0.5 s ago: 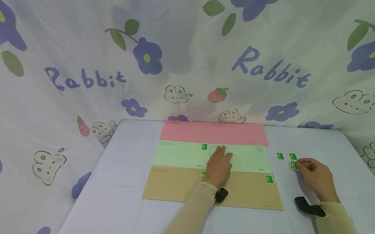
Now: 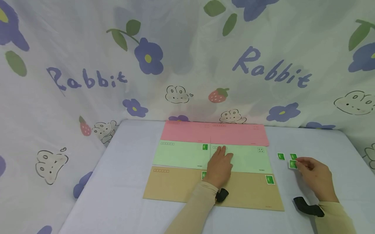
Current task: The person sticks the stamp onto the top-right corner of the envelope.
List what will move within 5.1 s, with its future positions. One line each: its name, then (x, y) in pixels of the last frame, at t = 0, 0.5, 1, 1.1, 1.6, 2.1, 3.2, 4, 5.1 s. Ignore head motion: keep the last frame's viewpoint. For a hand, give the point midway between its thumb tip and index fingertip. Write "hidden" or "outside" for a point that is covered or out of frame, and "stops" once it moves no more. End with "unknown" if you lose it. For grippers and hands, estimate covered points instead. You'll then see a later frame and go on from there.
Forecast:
green postage stamp: (292, 164) (290, 161) (285, 157) (283, 156) (279, 154) (274, 151) (268, 148) (264, 149) (261, 150)
right hand: (294, 162) (291, 159) (285, 155) (284, 154) (279, 152) (275, 148) (267, 145) (262, 145) (259, 147)

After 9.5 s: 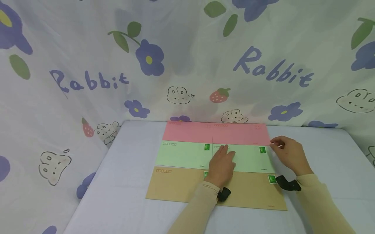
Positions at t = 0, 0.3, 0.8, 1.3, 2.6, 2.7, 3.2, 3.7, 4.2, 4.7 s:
left hand: (229, 159) (228, 157) (226, 153) (217, 148) unknown
right hand: (267, 144) (269, 143) (274, 143) (280, 142) (282, 147) (282, 147) (280, 149) (279, 152) stops

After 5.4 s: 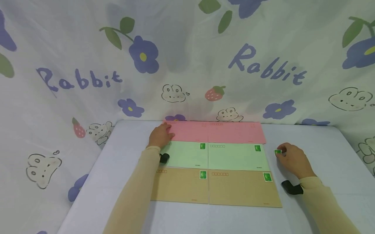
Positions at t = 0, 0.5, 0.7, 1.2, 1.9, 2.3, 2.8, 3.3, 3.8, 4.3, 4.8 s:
green postage stamp: (278, 152) (277, 153) (277, 154) (277, 153) (275, 150) (273, 147) (269, 143) (263, 141) (257, 138) (251, 136) (244, 134)
right hand: (274, 154) (276, 152) (276, 152) (275, 150) (272, 147) (271, 144) (267, 141) (261, 137) (255, 135) (249, 133) (242, 131)

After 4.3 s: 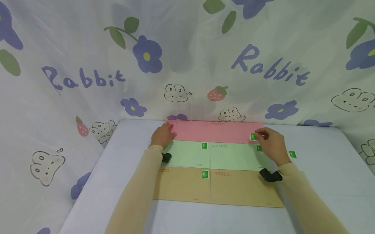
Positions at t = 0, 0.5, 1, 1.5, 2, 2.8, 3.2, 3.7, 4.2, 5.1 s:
green postage stamp: (253, 136) (246, 134) (239, 133) (232, 131) (226, 130) (216, 128) (213, 126) (210, 124) (208, 124) (207, 123)
right hand: (252, 133) (244, 131) (237, 130) (230, 127) (223, 127) (213, 125) (209, 123) (207, 122) (204, 121) (203, 121)

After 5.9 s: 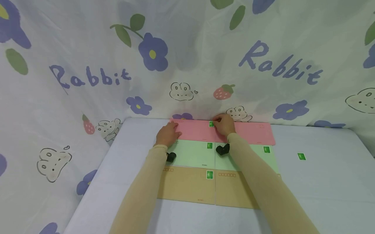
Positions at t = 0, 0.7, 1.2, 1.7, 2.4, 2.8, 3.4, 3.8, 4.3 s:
left hand: (173, 128) (173, 129) (173, 128) (173, 128) (173, 128) (172, 129) (175, 129) (176, 125) (179, 124)
right hand: (207, 122) (207, 122) (208, 122) (208, 122) (208, 120) (209, 120) (210, 119) (213, 119) (219, 118)

